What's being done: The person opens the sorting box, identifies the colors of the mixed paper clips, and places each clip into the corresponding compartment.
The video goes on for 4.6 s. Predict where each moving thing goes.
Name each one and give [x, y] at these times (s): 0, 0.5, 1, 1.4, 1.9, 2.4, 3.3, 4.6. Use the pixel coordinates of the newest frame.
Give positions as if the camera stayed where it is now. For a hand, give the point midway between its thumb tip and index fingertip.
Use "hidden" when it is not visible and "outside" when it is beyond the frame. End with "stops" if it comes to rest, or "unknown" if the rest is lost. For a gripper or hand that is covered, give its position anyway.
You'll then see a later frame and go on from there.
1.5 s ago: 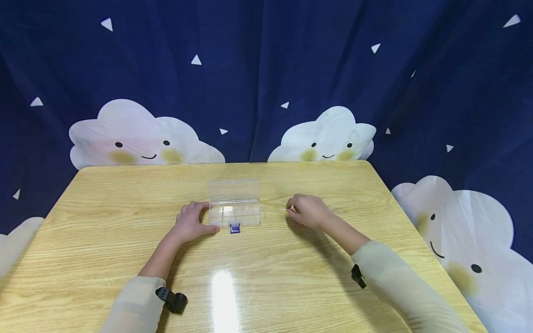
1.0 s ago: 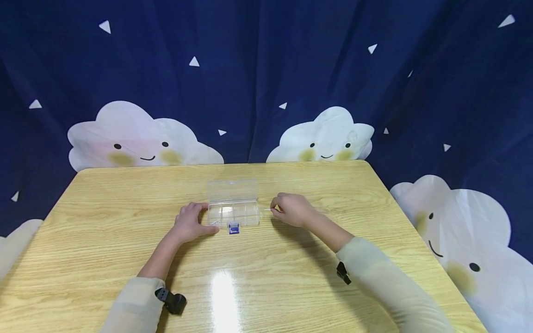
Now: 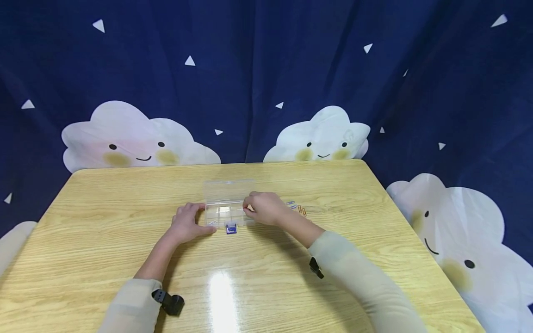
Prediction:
white paper clip: [241, 210] [228, 213] [217, 216] [213, 221] stops
right hand: [248, 210] [236, 214] [225, 217] [218, 217] [236, 208] [257, 203] [286, 204] [311, 222]

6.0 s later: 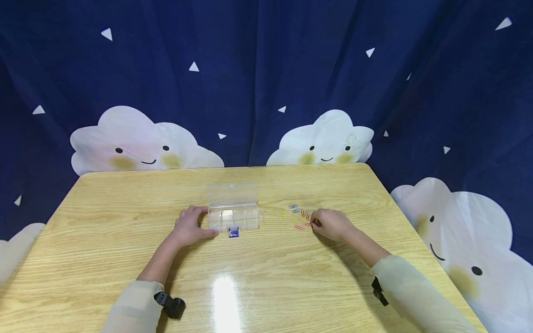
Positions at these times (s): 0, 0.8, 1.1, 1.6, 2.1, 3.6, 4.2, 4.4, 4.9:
pink paper clip: [309, 224] [310, 224] [309, 224] [304, 222] [293, 220] [261, 213] [250, 214] [247, 215] [240, 216]
right hand: [314, 226] [314, 225] [313, 226] [308, 223] [298, 221] [268, 214] [258, 215] [254, 215] [247, 217]

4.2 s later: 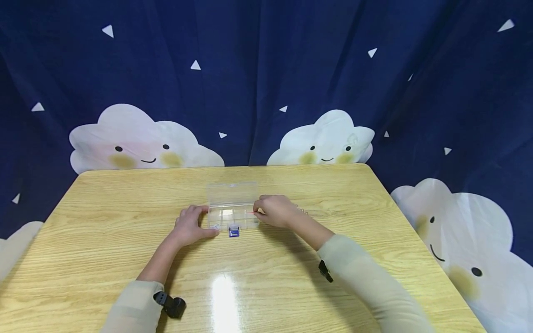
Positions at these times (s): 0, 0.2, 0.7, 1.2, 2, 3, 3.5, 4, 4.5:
pink paper clip: [251, 214] [248, 215] [241, 216] [232, 217] [227, 222] stops
right hand: [258, 214] [255, 215] [248, 216] [239, 218] [232, 221] [249, 215] [257, 215] [270, 215] [282, 217]

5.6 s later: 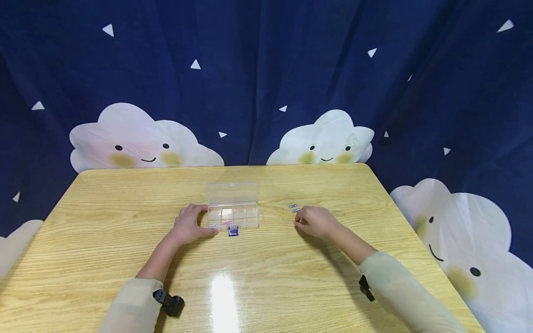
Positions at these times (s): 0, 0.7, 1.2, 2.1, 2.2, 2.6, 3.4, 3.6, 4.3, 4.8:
pink paper clip: [297, 226] [297, 226] [298, 227] [295, 225] [294, 224] [289, 223] [281, 221] [278, 220] [271, 217] [262, 216]
right hand: [299, 226] [302, 229] [303, 229] [300, 226] [299, 225] [294, 224] [286, 221] [283, 220] [277, 218] [267, 216]

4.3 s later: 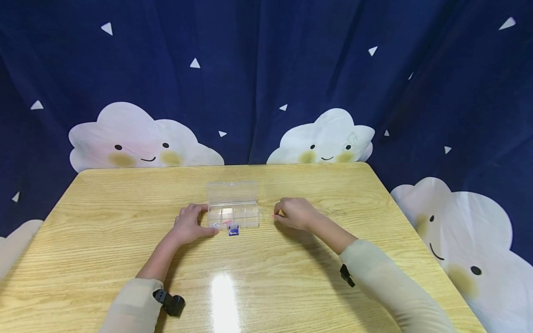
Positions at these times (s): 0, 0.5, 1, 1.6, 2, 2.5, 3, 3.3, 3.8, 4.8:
pink paper clip: [272, 216] [262, 215] [255, 213] [244, 215] [236, 216] [229, 218] stops
right hand: [277, 217] [268, 216] [262, 214] [250, 215] [243, 216] [236, 217] [233, 218] [233, 218] [237, 214] [247, 210]

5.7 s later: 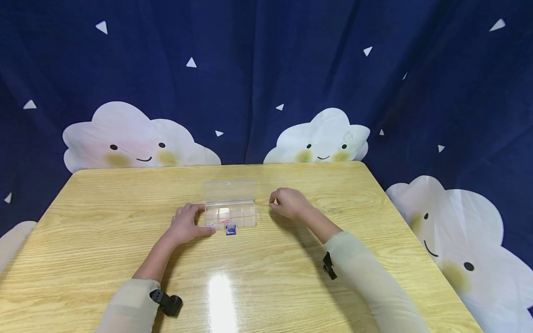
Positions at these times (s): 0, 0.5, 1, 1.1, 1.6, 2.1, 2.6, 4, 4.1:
right hand: [272, 205] [287, 206] [298, 206] [300, 206] [308, 208] [310, 212] [308, 214] [303, 209] [300, 209]

